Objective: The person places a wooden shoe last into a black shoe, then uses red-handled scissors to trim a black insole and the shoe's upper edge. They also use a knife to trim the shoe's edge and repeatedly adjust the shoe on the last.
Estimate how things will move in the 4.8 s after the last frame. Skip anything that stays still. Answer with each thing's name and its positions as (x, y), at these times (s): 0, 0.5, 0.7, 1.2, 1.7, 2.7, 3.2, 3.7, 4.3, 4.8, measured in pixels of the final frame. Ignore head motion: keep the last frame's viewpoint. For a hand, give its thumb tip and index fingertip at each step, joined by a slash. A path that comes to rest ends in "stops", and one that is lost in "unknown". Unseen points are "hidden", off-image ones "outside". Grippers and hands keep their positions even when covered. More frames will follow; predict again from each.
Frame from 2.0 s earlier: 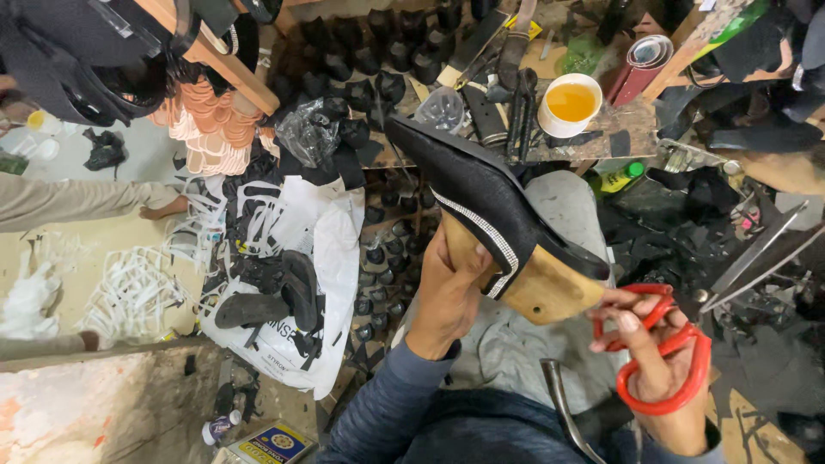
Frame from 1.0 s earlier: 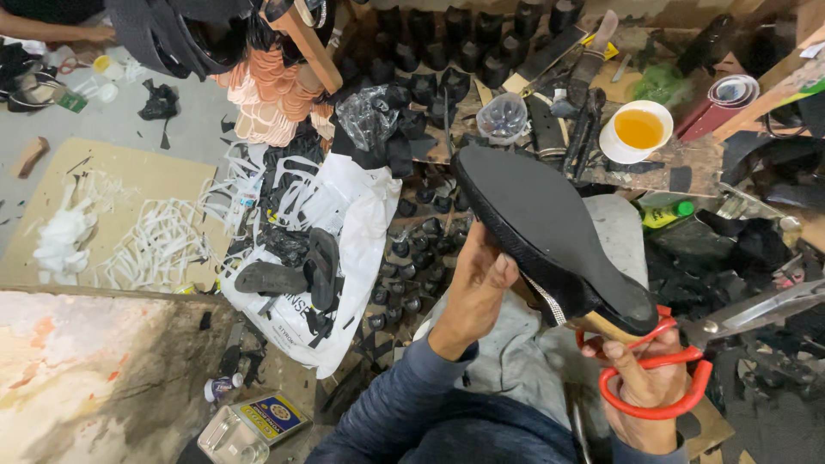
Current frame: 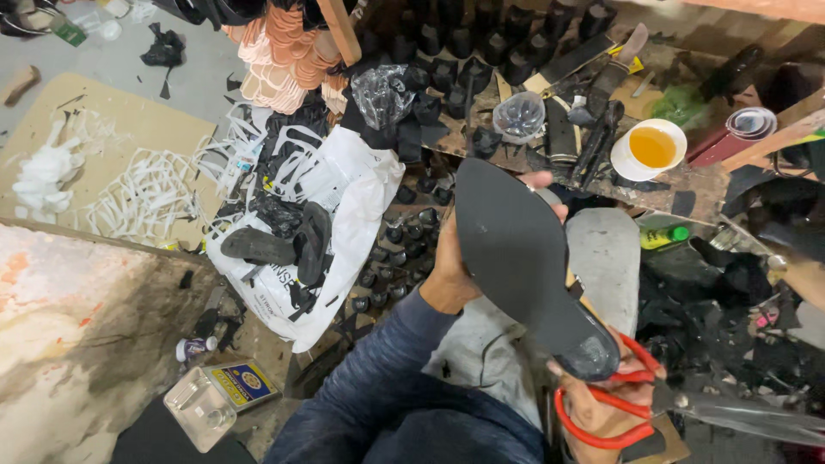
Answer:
black shoe on a wooden last: (528, 268) (521, 266) (525, 269) (533, 254) (535, 246) (513, 276) (525, 282) (528, 293) (509, 288) (521, 289)
red-handled scissors: (655, 397) (632, 405) (636, 409) (616, 358) (681, 340) (501, 387) stops
left hand: (472, 189)/(524, 189) (490, 184)/(529, 163) (488, 188)/(510, 167) (490, 224)/(507, 179) (450, 191)/(499, 187) (498, 291)/(495, 251) (512, 305)/(532, 256) (508, 311)/(520, 281) (479, 288)/(493, 268) (494, 302)/(505, 268)
right hand: (559, 369)/(620, 353) (548, 380)/(591, 362) (547, 385)/(595, 363) (550, 379)/(575, 327) (593, 346)/(632, 315) (511, 310)/(546, 279) (517, 305)/(542, 296) (518, 311)/(538, 304) (518, 303)/(542, 285) (502, 309)/(535, 303)

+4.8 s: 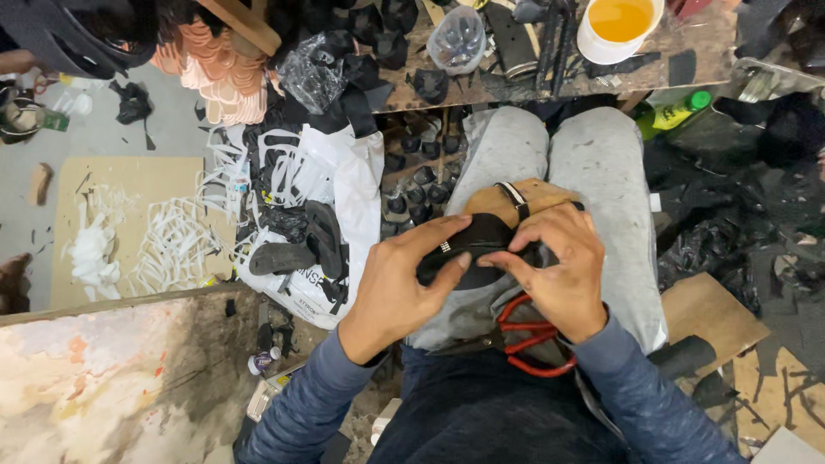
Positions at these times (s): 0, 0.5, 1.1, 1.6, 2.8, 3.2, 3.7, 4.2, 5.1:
black shoe on a wooden last: (495, 232) (501, 231) (524, 236) (556, 246) (417, 148) (415, 160) (383, 156) (396, 159) (409, 166)
red-handled scissors: (505, 338) (505, 338) (505, 338) (505, 338) (505, 338) (501, 330) (645, 267) (579, 289) (552, 283)
left hand: (465, 257)/(466, 217) (491, 264)/(491, 227) (473, 229)/(482, 205) (492, 262)/(504, 218) (375, 156)/(426, 112) (364, 143)/(399, 123) (366, 169)/(340, 135) (404, 220)/(370, 146) (432, 213)/(369, 154)
right hand: (487, 257)/(518, 240) (490, 271)/(514, 256) (593, 208)/(654, 158) (682, 155)/(620, 163) (595, 352)/(598, 323) (544, 333)/(515, 303) (606, 290)/(611, 279) (561, 322)/(611, 271) (536, 306)/(588, 265)

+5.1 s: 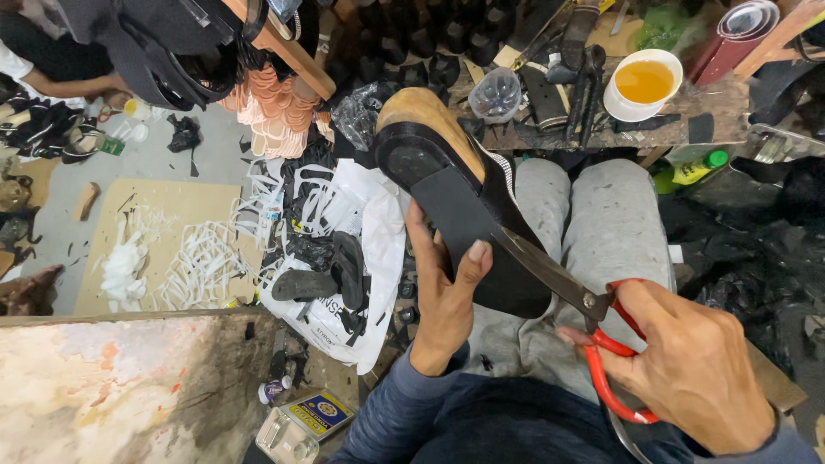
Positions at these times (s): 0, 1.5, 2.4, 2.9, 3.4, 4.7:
black shoe on a wooden last: (459, 201) (464, 210) (465, 217) (467, 213) (476, 215) (500, 219)
red-handled scissors: (597, 309) (596, 307) (587, 300) (601, 301) (589, 296) (687, 274)
left hand: (479, 244)/(422, 189) (480, 244)/(428, 192) (483, 249)/(427, 201) (486, 250)/(431, 201) (495, 255)/(439, 206) (497, 262)/(462, 212)
right hand: (572, 340)/(622, 303) (580, 341)/(615, 310) (559, 326)/(619, 308) (576, 338)/(625, 309) (557, 325)/(617, 314) (602, 311)/(640, 295)

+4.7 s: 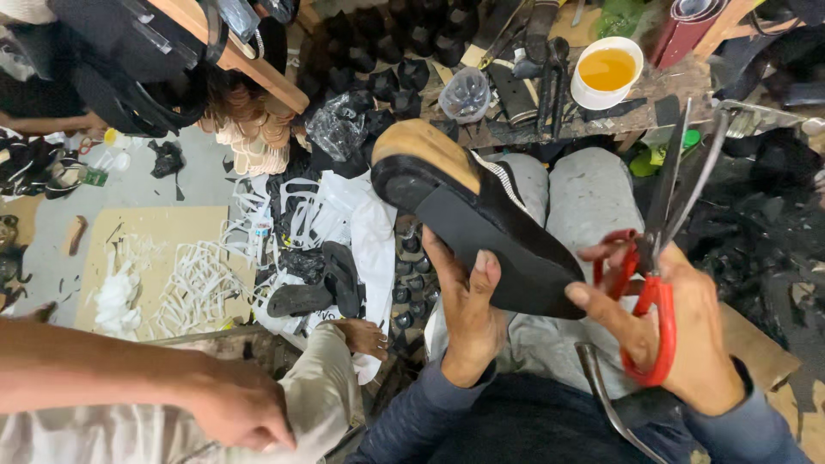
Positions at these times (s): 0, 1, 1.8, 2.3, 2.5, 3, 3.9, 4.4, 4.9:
black shoe on a wooden last: (474, 217) (463, 201) (462, 206) (450, 202) (437, 198) (429, 199) (427, 212) (418, 199) (430, 189)
red-handled scissors: (650, 255) (618, 288) (609, 206) (603, 206) (579, 290) (560, 308) (596, 302) (651, 257) (706, 319)
left hand: (474, 260)/(438, 213) (430, 241)/(477, 185) (457, 271)/(445, 236) (462, 275)/(434, 228) (441, 268)/(423, 230) (433, 268)/(415, 236) (381, 242)/(437, 198) (360, 242)/(425, 181) (367, 227)/(453, 181)
right hand: (582, 298)/(617, 279) (578, 302)/(592, 291) (539, 241)/(571, 213) (555, 252)/(572, 238) (604, 297)/(563, 330) (587, 318)/(562, 356) (559, 301)/(591, 311) (648, 277)/(666, 254) (704, 333)/(717, 299)

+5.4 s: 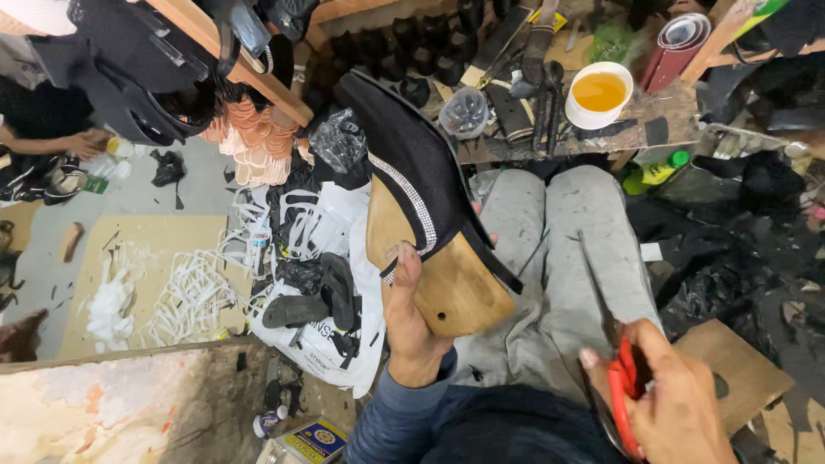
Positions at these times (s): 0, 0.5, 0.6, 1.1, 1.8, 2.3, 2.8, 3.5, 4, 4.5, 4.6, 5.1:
black shoe on a wooden last: (428, 209) (416, 219) (413, 219) (414, 224) (411, 226) (412, 226) (409, 231) (410, 232) (425, 213) (435, 177) (435, 174) (456, 197)
red-handled scissors: (616, 342) (560, 332) (559, 332) (558, 329) (560, 330) (555, 322) (547, 319) (549, 321) (612, 305) (649, 300) (668, 312) (693, 342)
left hand: (403, 256)/(438, 206) (405, 275)/(410, 240) (405, 276)/(407, 239) (402, 279)/(408, 245) (400, 280)/(404, 243) (401, 284)/(405, 255) (401, 287)/(401, 253) (403, 291)/(403, 258) (368, 255)/(442, 207) (409, 215)/(460, 201) (410, 214)/(460, 199) (415, 251)/(462, 199)
right hand: (596, 359)/(632, 348) (555, 357)/(576, 317) (555, 357)/(576, 319) (552, 348)/(570, 318) (560, 347)/(574, 326) (553, 343)/(566, 312) (551, 341)/(568, 320) (556, 339)/(566, 322) (587, 339)/(589, 337) (662, 321)/(679, 284) (678, 340)/(692, 297) (657, 355)/(679, 347)

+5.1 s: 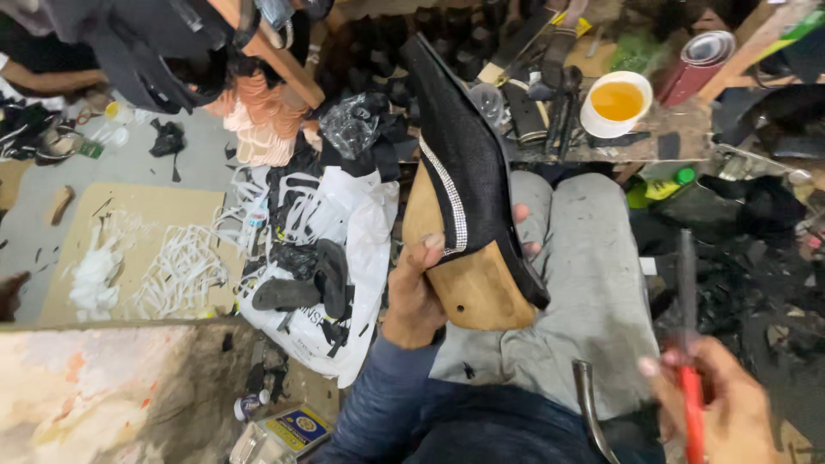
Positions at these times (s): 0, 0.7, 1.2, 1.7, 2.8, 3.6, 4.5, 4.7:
black shoe on a wooden last: (469, 193) (447, 210) (444, 214) (436, 212) (386, 251) (369, 205) (413, 230) (487, 279)
red-handled scissors: (688, 358) (577, 324) (575, 329) (578, 331) (536, 165) (525, 88) stops
knife with a dark handle: (561, 44) (561, 44) (561, 44) (561, 44) (561, 44) hidden (570, 137) (630, 310)
left hand: (424, 244)/(474, 196) (438, 263)/(422, 220) (438, 269)/(431, 234) (429, 264)/(420, 228) (353, 276)/(390, 220) (326, 216)/(373, 176) (376, 247)/(411, 201) (465, 283)/(477, 256)
right hand: (648, 368)/(670, 362) (572, 352)/(597, 322) (577, 342)/(591, 325) (578, 351)/(589, 323) (550, 158)/(571, 132) unknown

